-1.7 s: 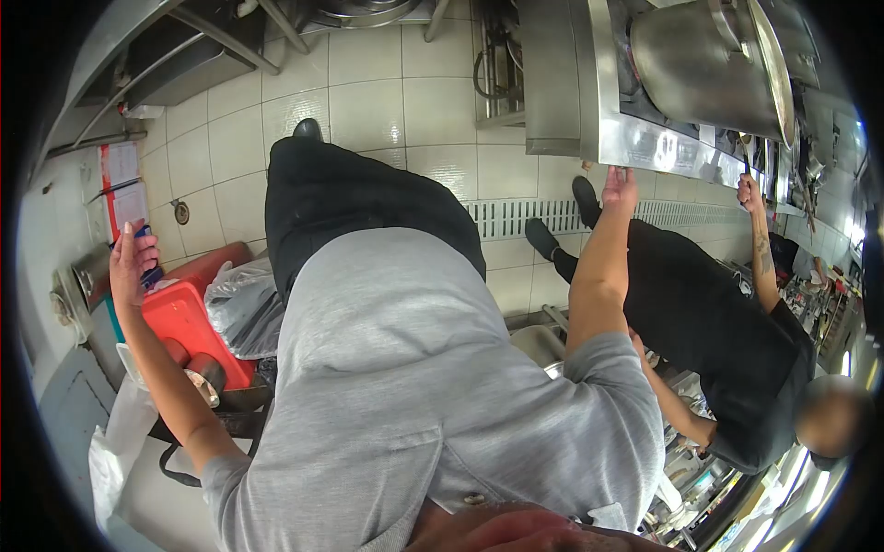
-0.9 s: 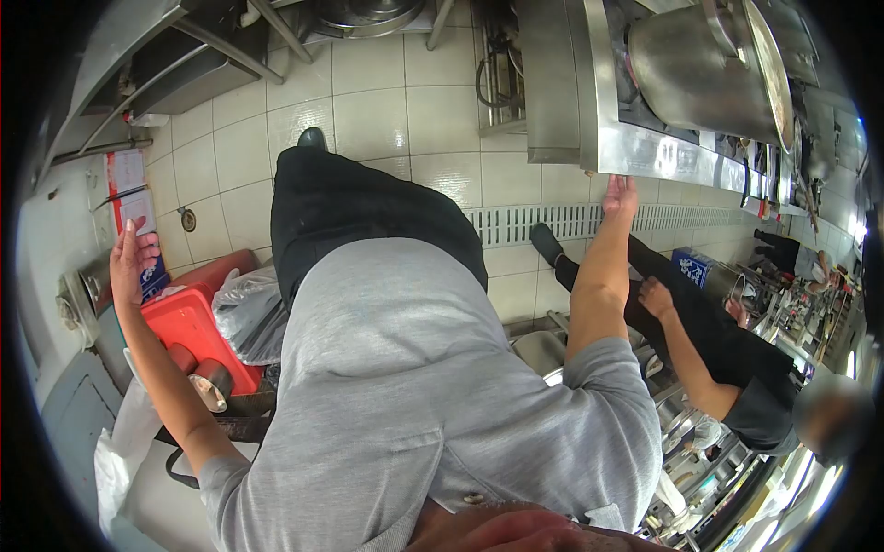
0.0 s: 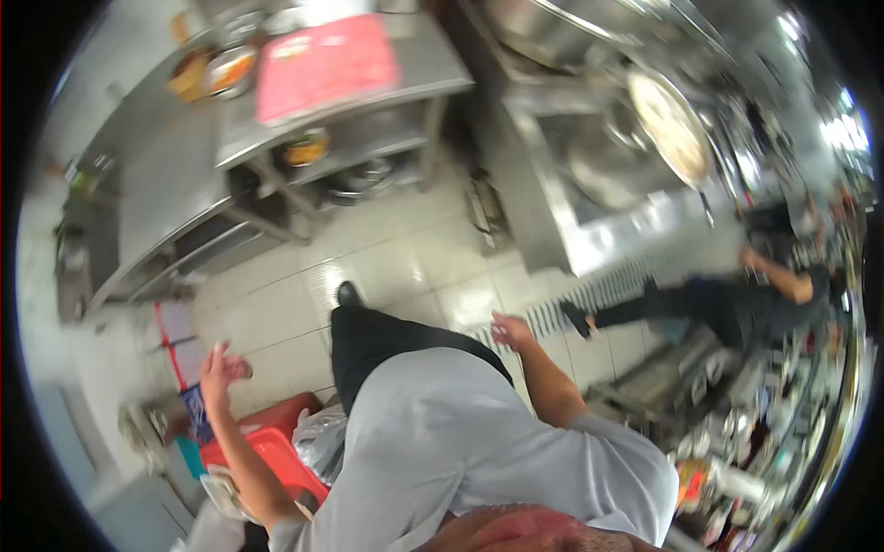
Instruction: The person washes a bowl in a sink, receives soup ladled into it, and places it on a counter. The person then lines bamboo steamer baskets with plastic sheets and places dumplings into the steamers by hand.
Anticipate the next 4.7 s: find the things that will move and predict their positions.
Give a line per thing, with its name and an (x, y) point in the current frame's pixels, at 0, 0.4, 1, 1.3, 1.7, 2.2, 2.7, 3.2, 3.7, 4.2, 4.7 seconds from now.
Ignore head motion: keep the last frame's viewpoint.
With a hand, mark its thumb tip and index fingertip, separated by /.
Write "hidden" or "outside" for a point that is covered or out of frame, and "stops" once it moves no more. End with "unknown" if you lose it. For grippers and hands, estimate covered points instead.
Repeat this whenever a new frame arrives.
bamboo steamer basket: hidden hidden hidden hidden hidden hidden (116, 180) (144, 170) stops
bamboo steamer basket: hidden hidden hidden hidden hidden (59, 137) (159, 154) (180, 144) stops
left hand: (216, 343)/(226, 342) (121, 253)/(129, 253) unknown
right hand: (495, 312)/(494, 314) (394, 242)/(402, 243) (164, 119)/(169, 108) unknown

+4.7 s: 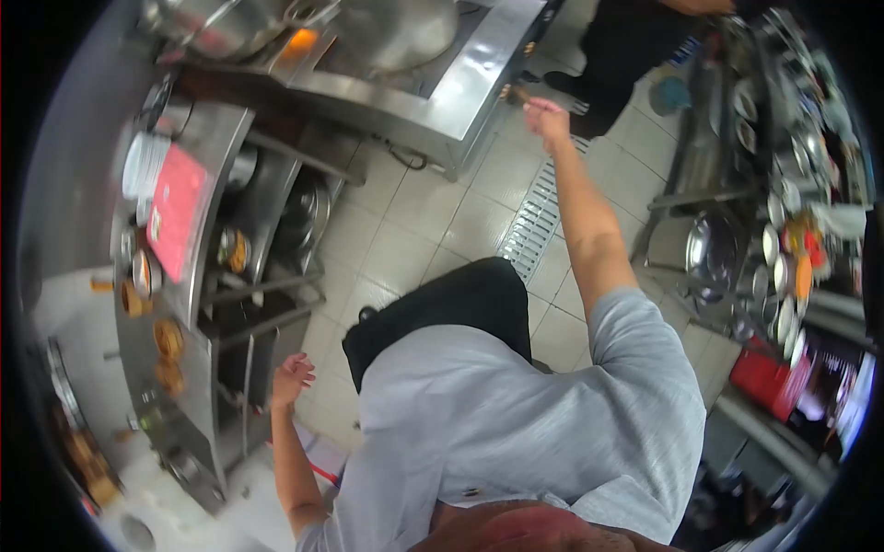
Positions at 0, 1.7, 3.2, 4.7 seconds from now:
pink plastic lid: (175, 211) (175, 211) (174, 214) (115, 199)
left hand: (305, 364)/(305, 356) (363, 436)/(369, 436) (158, 269)/(155, 266) (112, 242)/(112, 239)
right hand: (524, 107)/(529, 102) (467, 245)/(474, 238) (174, 156)/(183, 149) (181, 176)/(185, 172)

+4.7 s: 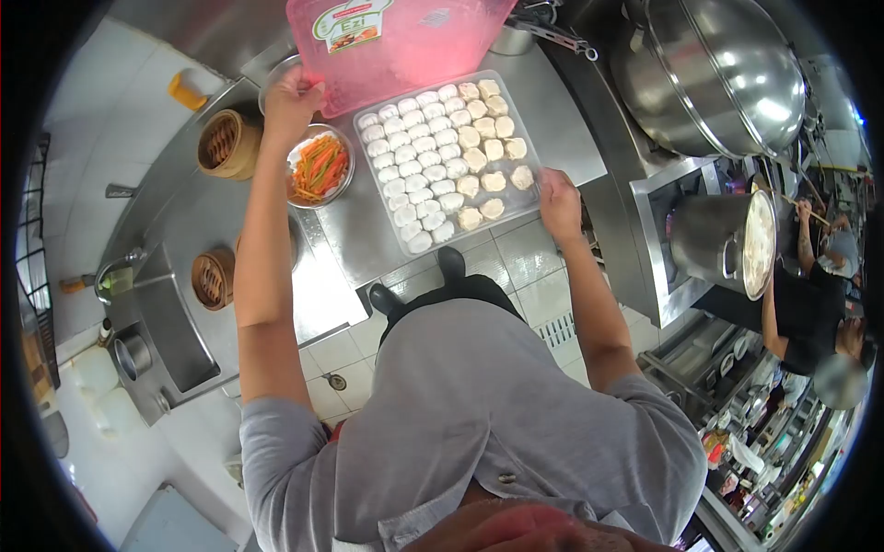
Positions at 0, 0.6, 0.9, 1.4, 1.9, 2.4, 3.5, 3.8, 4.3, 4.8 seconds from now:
light bamboo steamer basket: (225, 142) (225, 142) (225, 142) (225, 142) (230, 155) (254, 262) (269, 300) stops
dark bamboo steamer basket: (242, 167) (242, 167) (242, 167) (242, 167) (242, 167) (257, 196) (243, 341) (237, 330) stops
pink plastic lid: (398, 39) (396, 40) (337, 102) stops
left hand: (321, 82)/(322, 76) (335, 104)/(322, 88) (242, 248)/(244, 224) (240, 280)/(226, 262) (221, 303)/(211, 285) (226, 213)/(223, 218) (227, 360)/(226, 361) (212, 380)/(209, 370) (204, 422)/(200, 413) unknown
right hand: (548, 177)/(545, 170) (548, 179)/(548, 170) (535, 182)/(538, 168) (223, 304)/(215, 286) (225, 193)/(225, 183) (264, 316)/(255, 306) (180, 371)/(166, 356) unknown

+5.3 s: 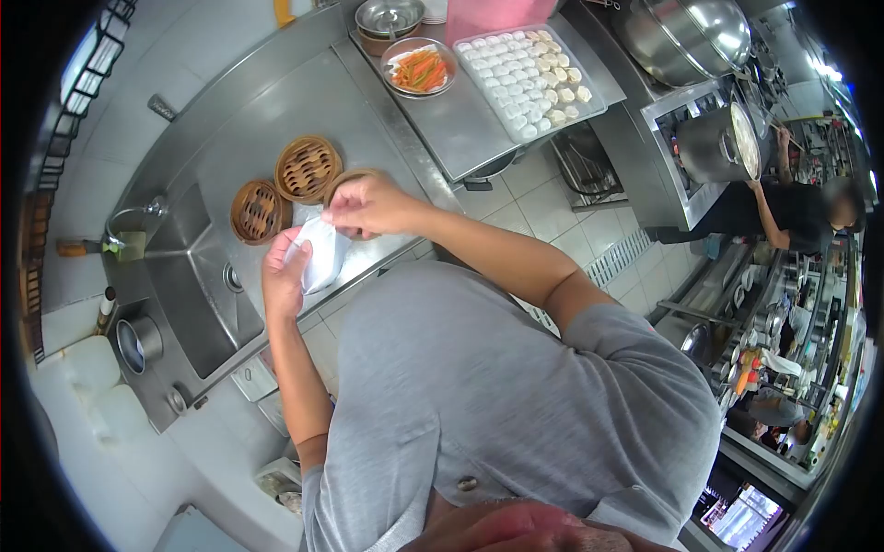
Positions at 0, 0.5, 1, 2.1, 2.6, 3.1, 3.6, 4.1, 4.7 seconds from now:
stack of plastic sheets: (319, 251) (326, 268) (302, 308) (309, 287) (289, 322) (271, 345) (278, 321) (274, 304) (269, 319)
clear plastic sheet: hidden hidden hidden hidden (300, 276) (302, 264) (313, 258) stops
clear plastic sheet: hidden hidden hidden hidden hidden hidden hidden (280, 261) (301, 169)
left hand: (309, 242)/(310, 231) (317, 260)/(316, 257) (292, 301)/(292, 298) (299, 279)/(299, 278) (277, 320)/(277, 318) (261, 346)/(260, 344) (265, 320)/(265, 318) (261, 304)/(262, 302) (257, 318)/(258, 316)
right hand: (326, 228)/(337, 225) (347, 233)/(351, 237) (362, 198)/(367, 192) (319, 267)/(325, 261) (299, 273)/(307, 268) (298, 253)/(298, 250) (281, 273)/(289, 268) (285, 257)/(289, 254) (308, 162)/(312, 152)

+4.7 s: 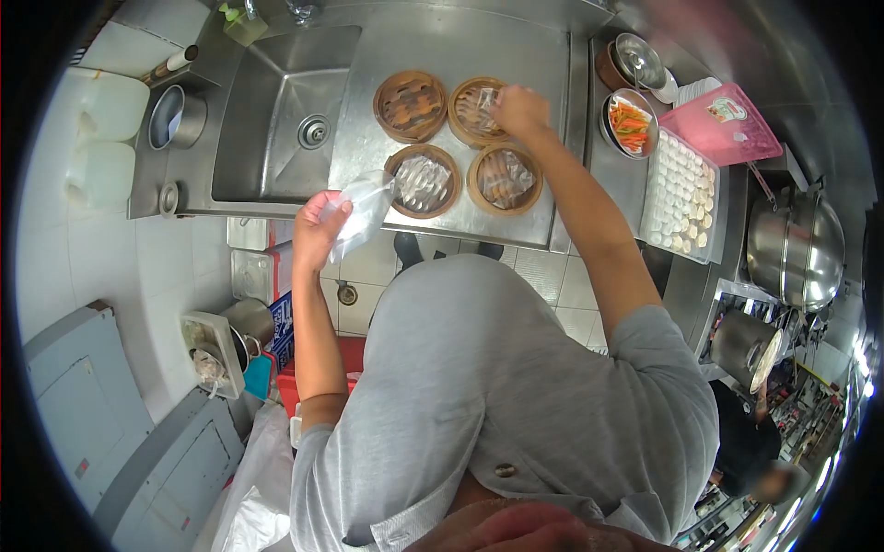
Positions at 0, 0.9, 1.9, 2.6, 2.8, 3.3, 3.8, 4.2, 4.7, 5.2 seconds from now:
stack of plastic sheets: (359, 214) (365, 198) (303, 224) (476, 210) (534, 239) (721, 241) hidden hidden hidden hidden
clear plastic sheet: hidden (399, 166) (406, 105) (415, 101) stops
left hand: (349, 203)/(349, 201) (353, 185)/(352, 182) (295, 213)/(296, 210) (475, 209)/(496, 183) (534, 236)/(552, 205) (706, 229)/(731, 231) unknown
right hand: (495, 110)/(504, 105) (410, 157)/(416, 157) (414, 95)/(420, 92) (484, 227)/(490, 220) (547, 250)/(552, 242) (671, 319)/(680, 301) (662, 315)/(665, 309) (647, 307)/(646, 303) (646, 293)/(645, 289) (705, 265)/(715, 259)

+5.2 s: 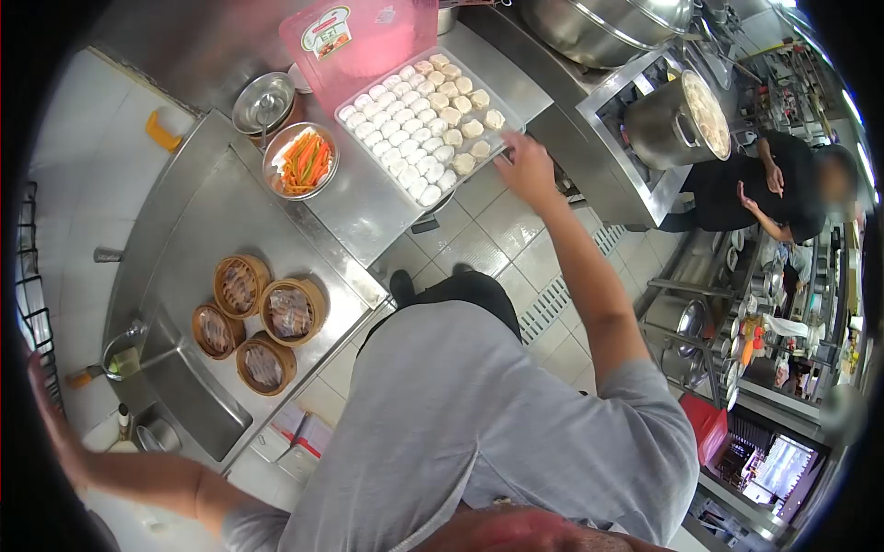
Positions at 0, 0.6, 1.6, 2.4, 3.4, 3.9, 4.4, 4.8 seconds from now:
pale round dumpling: (495, 120) (491, 117) (279, 302) (281, 318) hidden hidden hidden (282, 300)
pale round dumpling: (481, 149) (481, 149) (481, 149) (481, 149) (273, 291) (276, 302) (281, 317) (286, 332)
pale round dumpling: (472, 128) (472, 128) (472, 128) (472, 128) (472, 128) (474, 126) (476, 123) (425, 218)
right hand: (501, 159)/(505, 139) (498, 126)/(494, 116) (475, 135)/(468, 117) (477, 118)/(482, 102) (483, 151)/(486, 132) (481, 154)/(474, 141) (482, 133)/(480, 119) (425, 242)/(416, 216)

